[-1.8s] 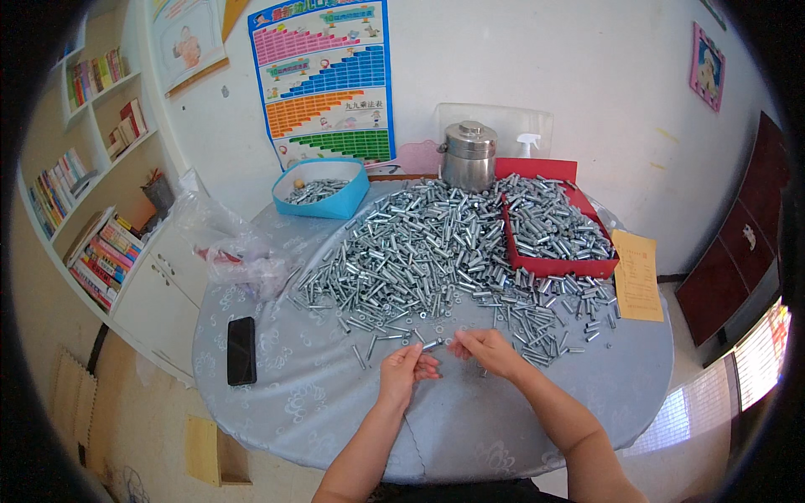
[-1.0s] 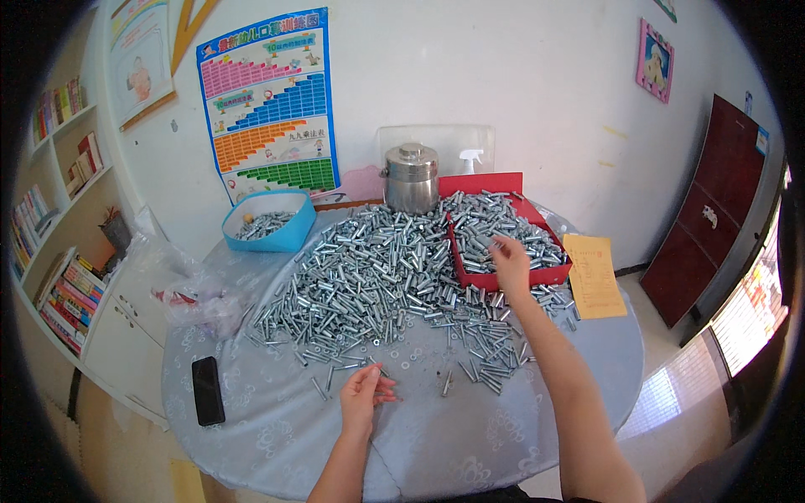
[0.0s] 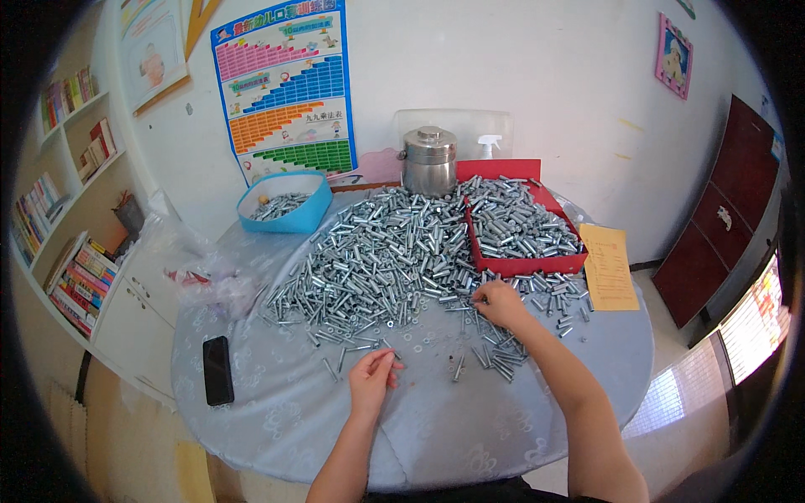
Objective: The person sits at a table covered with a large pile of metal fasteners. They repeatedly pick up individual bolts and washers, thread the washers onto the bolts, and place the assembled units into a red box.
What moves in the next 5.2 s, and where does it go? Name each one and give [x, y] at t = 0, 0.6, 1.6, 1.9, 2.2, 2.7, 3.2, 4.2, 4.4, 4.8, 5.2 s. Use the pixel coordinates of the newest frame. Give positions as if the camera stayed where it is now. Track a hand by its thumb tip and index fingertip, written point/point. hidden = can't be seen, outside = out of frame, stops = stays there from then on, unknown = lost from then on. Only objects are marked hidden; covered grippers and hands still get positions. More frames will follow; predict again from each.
silver bolt: [459, 368] [459, 368] [425, 363] [424, 369] [421, 364] [397, 350] [406, 354] [401, 351] [405, 351] [408, 353] [411, 353]
metal sleeve: [478, 299] [465, 357] [448, 355] [431, 367] [422, 363] [396, 350] [406, 354] [401, 351] [405, 351] [408, 353] [411, 353]
left hand: [390, 356]/[395, 352] [400, 360]/[403, 355] [413, 368]/[413, 366] [415, 370]/[417, 365] [408, 366]/[410, 361] [385, 356]/[387, 351] [393, 359]/[397, 357] [388, 357]/[393, 356] [390, 357]/[395, 357] stops
right hand: [478, 306]/[479, 300] [469, 363]/[461, 355] [453, 360]/[448, 351] [437, 371]/[430, 359] [424, 367]/[416, 347] [422, 350]/[423, 342] [420, 346]/[419, 341] [435, 347]/[440, 340] [433, 343]/[434, 337] [425, 343]/[424, 339] [427, 338]/[422, 339]

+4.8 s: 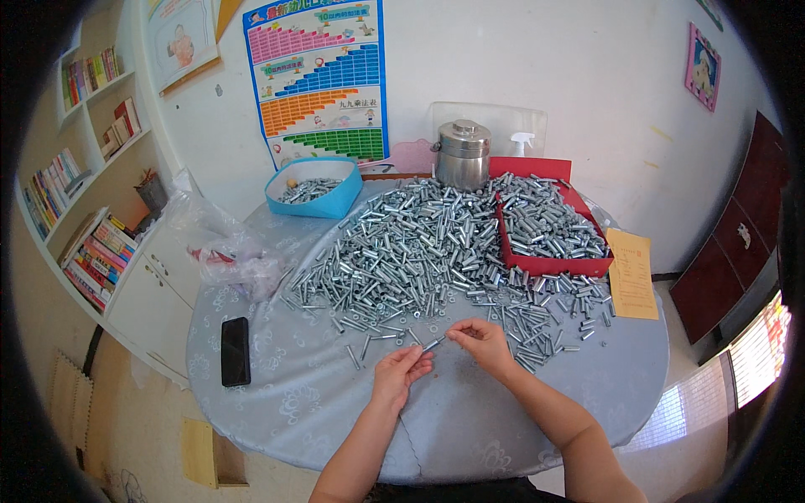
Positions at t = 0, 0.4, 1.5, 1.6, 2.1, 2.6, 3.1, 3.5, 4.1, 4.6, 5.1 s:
silver bolt: [433, 345] [435, 345] [437, 349] [438, 349] [428, 343] [433, 346] [519, 250] [572, 212] hidden hidden hidden
metal sleeve: [433, 345] [435, 345] [437, 349] [438, 349] [428, 343] [433, 346] [519, 250] [572, 212] hidden hidden hidden
metal sleeve: hidden hidden hidden hidden hidden hidden hidden hidden hidden [538, 304] [501, 319]
left hand: [417, 349]/[422, 349] [417, 350]/[424, 350] [420, 350]/[424, 350] [422, 351]/[426, 350] [414, 347]/[418, 347] [419, 349]/[421, 346] [411, 345]/[415, 339] [406, 340]/[412, 337] [402, 342]/[407, 338] [389, 341]/[386, 334] [388, 350]/[382, 334]
right hand: [451, 336]/[450, 332] [453, 331]/[448, 331] [453, 344]/[452, 341] [453, 340]/[454, 344] [458, 332]/[450, 346] [451, 337]/[447, 343] [518, 260]/[521, 248] [566, 218]/[570, 207] [540, 313]/[541, 307] [535, 318]/[539, 310] [499, 328]/[499, 318]

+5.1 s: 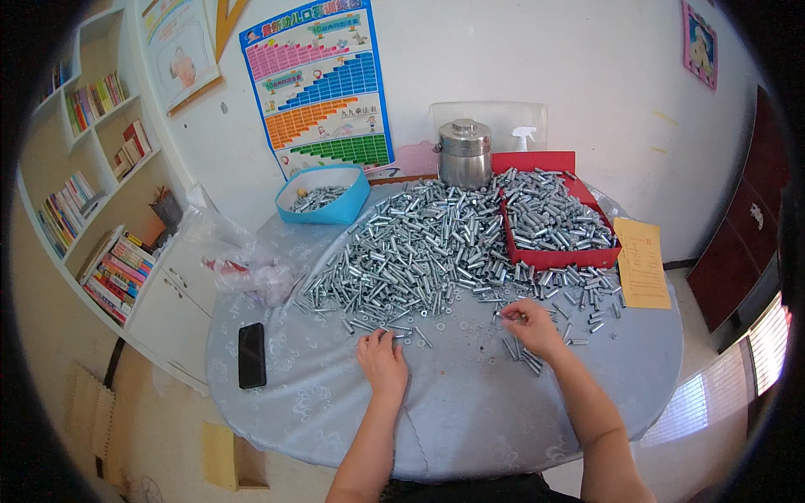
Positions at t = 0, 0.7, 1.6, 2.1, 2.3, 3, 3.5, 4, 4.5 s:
silver bolt: hidden hidden [449, 355] [443, 343] [441, 342] [439, 341] [447, 349] [450, 351] [440, 340]
metal sleeve: [508, 314] [482, 333] [462, 353] [442, 343] [440, 342] [438, 342] [447, 349] [450, 351] [439, 341]
left hand: [398, 349]/[392, 334] [404, 348]/[405, 337] [441, 355]/[445, 354] [427, 348]/[430, 347] [426, 347]/[428, 346] [425, 348]/[428, 346] [433, 354]/[437, 354] [434, 354]/[440, 356] [423, 348]/[428, 348]
right hand: [505, 324]/[506, 314] [488, 338]/[483, 325] [469, 359]/[471, 347] [478, 327]/[478, 320] [468, 329]/[472, 320] [464, 331]/[463, 325] [466, 342]/[464, 337] [464, 346]/[459, 339] [456, 314]/[459, 303]

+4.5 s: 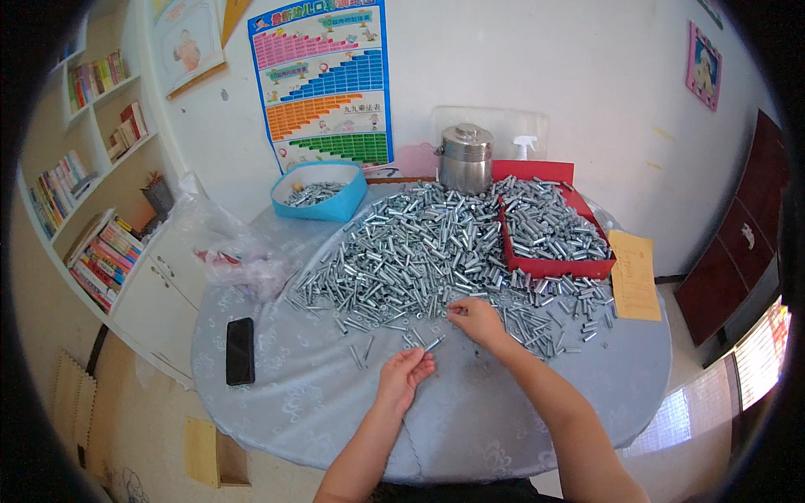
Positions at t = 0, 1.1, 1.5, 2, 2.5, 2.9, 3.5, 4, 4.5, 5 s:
silver bolt: [434, 343] [439, 352] [440, 355] [437, 354] [436, 354] [435, 350] [442, 351] [559, 229] [566, 236] hidden
metal sleeve: [433, 345] [439, 352] [440, 355] [436, 354] [435, 354] [433, 350] [442, 351] [559, 229] [566, 236] hidden
right hand: [450, 318]/[453, 307] [458, 354]/[454, 345] [459, 354]/[457, 346] [454, 355]/[455, 349] [460, 344]/[455, 354] [462, 341]/[452, 346] [457, 348]/[449, 347] [560, 230]/[563, 229] [564, 240]/[565, 230] [500, 357]/[506, 352]

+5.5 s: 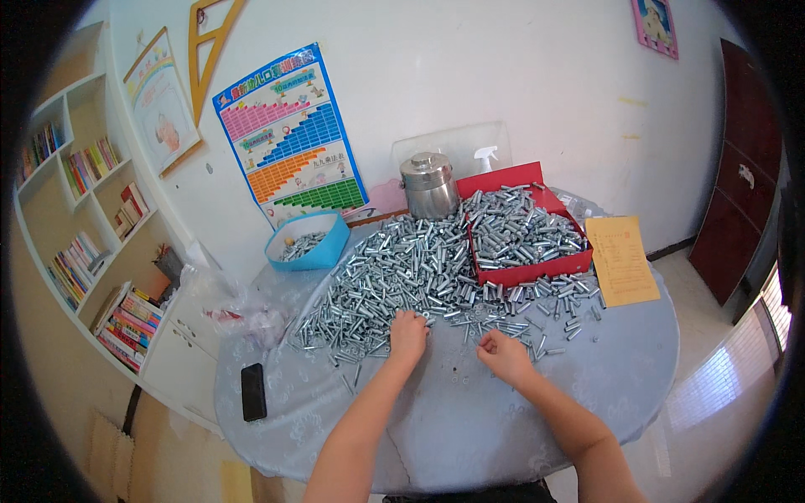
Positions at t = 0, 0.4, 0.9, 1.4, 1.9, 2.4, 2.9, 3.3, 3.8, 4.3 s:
silver bolt: [484, 348] [466, 361] [450, 376] [448, 376] [407, 360] [412, 363] [424, 365] stops
metal sleeve: hidden [422, 342] [438, 371] [448, 376] [407, 360] [412, 363] [423, 365] stops
left hand: [425, 329]/[422, 322] [421, 344]/[425, 343] [439, 375]/[437, 371] [446, 384]/[443, 377] [404, 369]/[405, 367] [407, 370]/[408, 369] [415, 374]/[418, 373] stops
right hand: [480, 351]/[486, 346] [463, 366]/[463, 356] [451, 379]/[449, 365] [456, 365]/[445, 368] [440, 339]/[442, 333] [441, 340]/[445, 334] [453, 349]/[456, 346] [451, 352]/[454, 351] [440, 354]/[438, 355] [454, 352]/[451, 343]

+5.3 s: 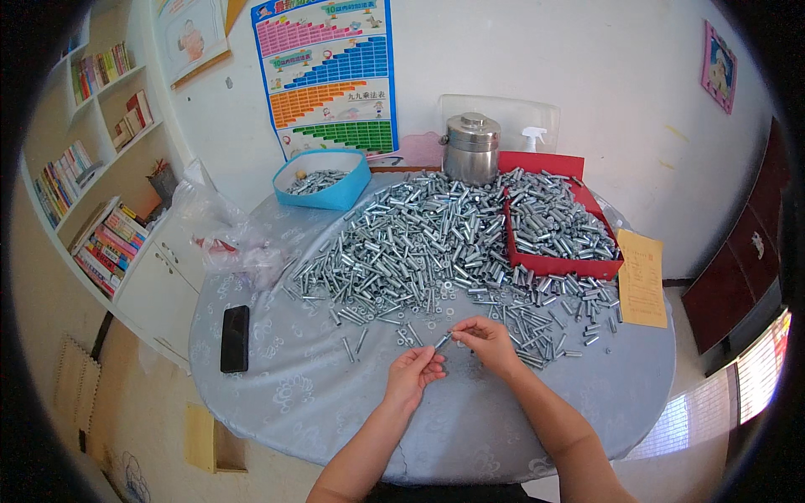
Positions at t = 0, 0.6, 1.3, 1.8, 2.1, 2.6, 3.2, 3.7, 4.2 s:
silver bolt: [441, 342] [432, 334] [444, 337] [433, 336] [436, 339] [452, 347] [451, 346] [453, 346] [506, 263]
metal sleeve: [441, 342] [432, 334] [444, 337] [433, 336] [436, 339] [452, 347] [451, 346] [453, 346] [506, 263]
small metal nut: hidden [448, 308] [470, 321] [461, 371] [461, 369] [463, 339] [461, 341] [462, 343] hidden
right hand: [457, 335]/[455, 330] [452, 316]/[454, 308] [475, 326]/[474, 319] [469, 370]/[466, 359] [463, 370]/[464, 358] [468, 345]/[466, 335] [475, 328]/[467, 338] [467, 337]/[463, 340] [519, 269]/[523, 263]

